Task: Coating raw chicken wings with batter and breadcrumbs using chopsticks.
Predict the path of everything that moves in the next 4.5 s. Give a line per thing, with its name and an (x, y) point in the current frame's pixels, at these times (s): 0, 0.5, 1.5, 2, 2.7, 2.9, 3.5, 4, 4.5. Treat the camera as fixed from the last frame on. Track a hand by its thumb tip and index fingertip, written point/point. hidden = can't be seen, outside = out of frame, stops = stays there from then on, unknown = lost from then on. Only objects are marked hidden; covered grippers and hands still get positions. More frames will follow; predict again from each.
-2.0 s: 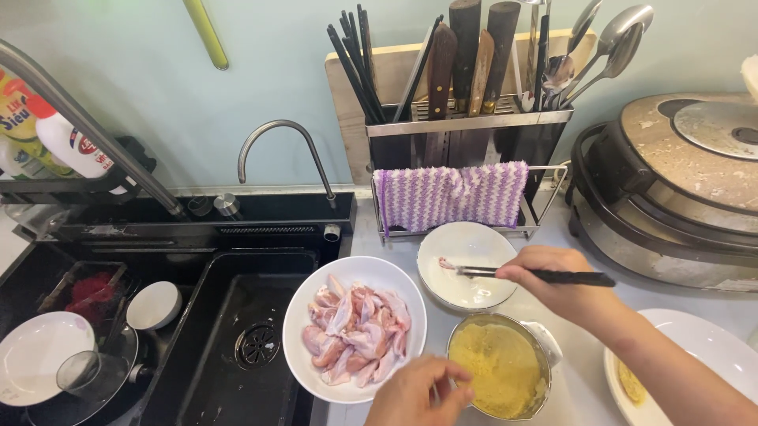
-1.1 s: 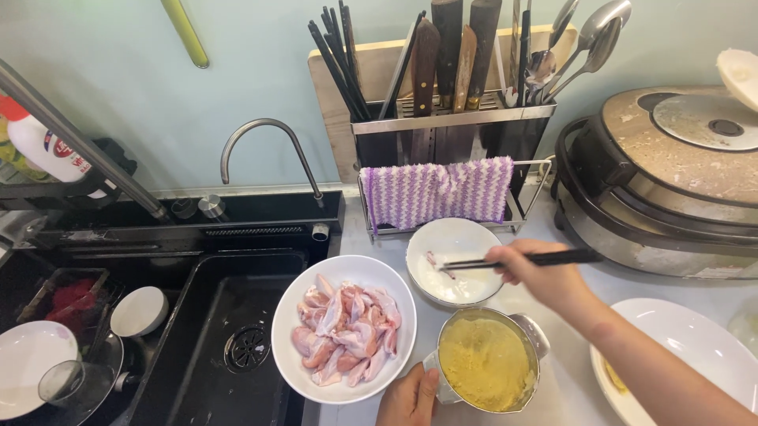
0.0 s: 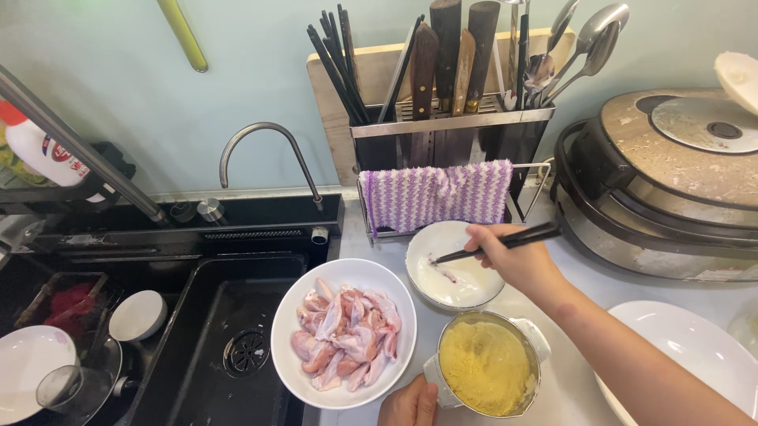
pair of black chopsticks: (497, 244) (545, 241) (528, 262) (517, 289) (542, 261) (536, 262) (497, 260) (522, 256) (607, 251)
slim chicken wing piece: (443, 269) (441, 270) (440, 273) (441, 272) (438, 269) (438, 267) (439, 274) (436, 271) (485, 244)
left hand: (431, 384)/(441, 384) (432, 385)/(442, 378) (430, 386)/(439, 380) (431, 387)/(439, 385) (431, 387)/(437, 389) (432, 387)/(438, 387) (434, 388)/(441, 381) (434, 386)/(442, 380) (432, 380)/(432, 397)
right hand: (471, 232)/(476, 250) (549, 211)/(523, 237) (507, 250)/(499, 262) (482, 285)/(481, 282) (543, 235)/(517, 259) (513, 250)/(507, 259) (470, 246)/(471, 263) (519, 228)/(497, 252) (626, 222)/(581, 241)

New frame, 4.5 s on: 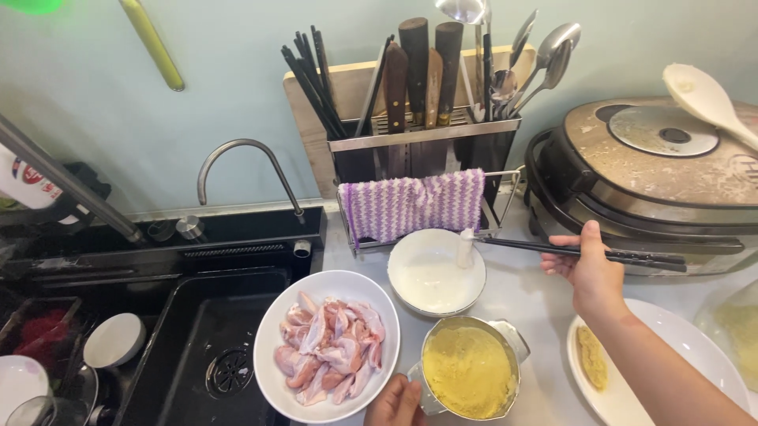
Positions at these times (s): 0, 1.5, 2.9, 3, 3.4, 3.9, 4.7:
pair of black chopsticks: (578, 251) (555, 260) (573, 251) (579, 253) (583, 253) (585, 253) (609, 294)
slim chicken wing piece: (465, 248) (446, 270) (456, 249) (470, 251) (466, 249) (471, 251) (463, 329)
left hand: (418, 385)/(419, 402) (422, 378)/(428, 385) (426, 380)/(429, 389) (425, 379)/(428, 390) (423, 377)/(428, 387) (421, 376)/(436, 379) (421, 375)/(437, 380)
right hand: (594, 223)/(554, 242) (561, 234)/(534, 251) (596, 223)/(554, 244) (596, 222)/(555, 245) (599, 221)/(557, 245) (600, 219)/(556, 243) (595, 260)/(567, 295)

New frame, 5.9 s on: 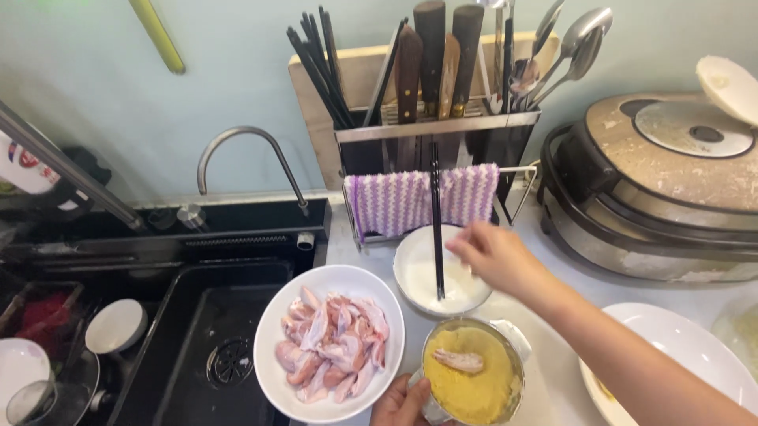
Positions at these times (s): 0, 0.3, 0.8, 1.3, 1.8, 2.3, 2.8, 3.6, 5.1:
slim chicken wing piece: (458, 361) (458, 361) (457, 365) (455, 369) (453, 372) (456, 369) (455, 368) (453, 377) (631, 367)
right hand: (449, 255)/(461, 257) (462, 382)/(462, 397) (459, 389)/(454, 348) (458, 391)/(449, 347) (456, 395)/(444, 352) (457, 393)/(445, 343) (454, 394)/(441, 349) (460, 394)/(446, 357) (638, 356)/(634, 335)

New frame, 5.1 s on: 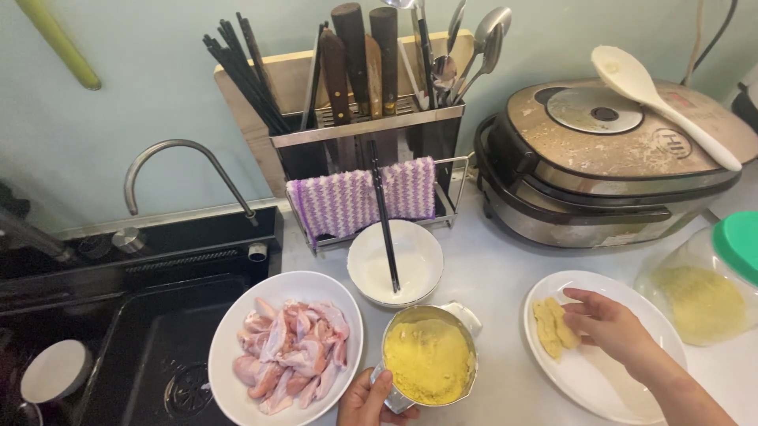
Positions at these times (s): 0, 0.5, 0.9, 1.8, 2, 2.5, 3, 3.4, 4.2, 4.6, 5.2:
pair of black chopsticks: (384, 217) (384, 217) (384, 217) (391, 221) (400, 218) (461, 221) (461, 268) (467, 234) (449, 249) (432, 258) (445, 250)
plump chicken wing piece: hidden hidden hidden hidden hidden (365, 286) (393, 274) (379, 277) (382, 275) (379, 270) (372, 272)
left hand: (387, 374)/(400, 374) (393, 371)/(408, 375) (342, 378)/(337, 385) (328, 379)/(322, 372) (328, 381)/(314, 369) (380, 289)/(352, 293) (412, 373)/(397, 359) (396, 393)/(383, 413) (387, 374)/(400, 371) stops
right hand: (571, 313)/(567, 295) (440, 354)/(433, 338) (407, 218)/(410, 215) (383, 225)/(396, 232) (388, 227)/(405, 235) (433, 214)/(438, 240) (431, 287)/(428, 271) (460, 209)/(449, 238) (415, 254)/(418, 255) (400, 259)/(406, 265) (423, 236)/(419, 254)

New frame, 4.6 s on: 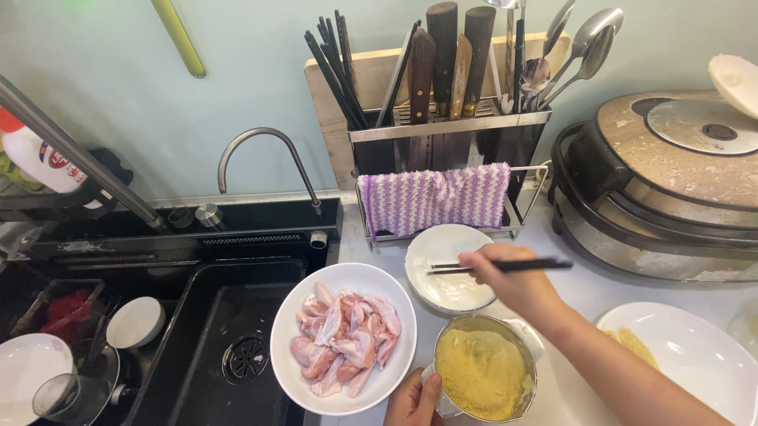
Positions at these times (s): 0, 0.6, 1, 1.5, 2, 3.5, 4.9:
pair of black chopsticks: (500, 266) (513, 259) (531, 259) (503, 255) (553, 261) (600, 259) (477, 232)
plump chicken wing piece: (441, 271) (431, 272) (425, 271) (431, 275) (451, 253) (485, 245) (469, 355)
right hand: (465, 263)/(469, 269) (490, 242)/(481, 260) (532, 232)/(509, 254) (474, 244)/(471, 262) (567, 235)/(534, 252) (610, 230)/(571, 246) (458, 197)/(468, 237)

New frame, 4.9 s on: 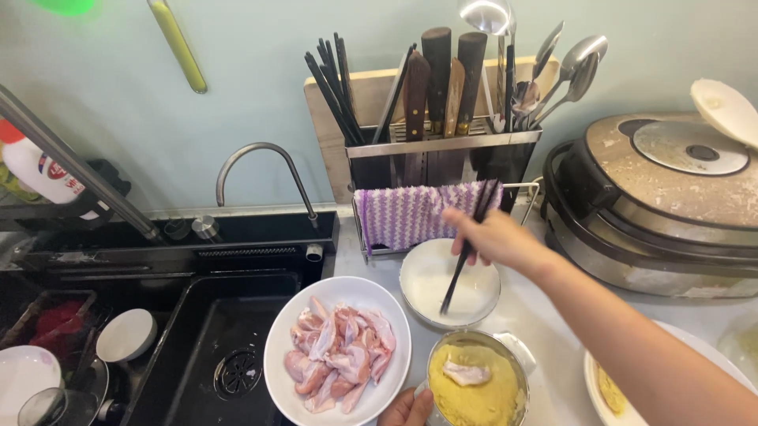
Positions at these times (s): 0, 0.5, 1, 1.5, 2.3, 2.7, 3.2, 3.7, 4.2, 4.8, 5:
pair of black chopsticks: (469, 246) (439, 233) stops
plump chicken wing piece: (465, 374) (465, 374) (465, 374) (459, 373) (449, 373) (450, 373) (451, 367) (450, 372) (454, 369) (452, 372) (447, 373)
right hand: (450, 212)/(460, 251) (444, 262)/(455, 246) (456, 410)/(455, 405) (456, 393)/(446, 353) (447, 394)/(438, 357) (447, 392)/(440, 353) (446, 400)/(439, 346) (449, 392)/(438, 358) (446, 397)/(438, 348) (450, 388)/(440, 350) (453, 395)/(441, 364)

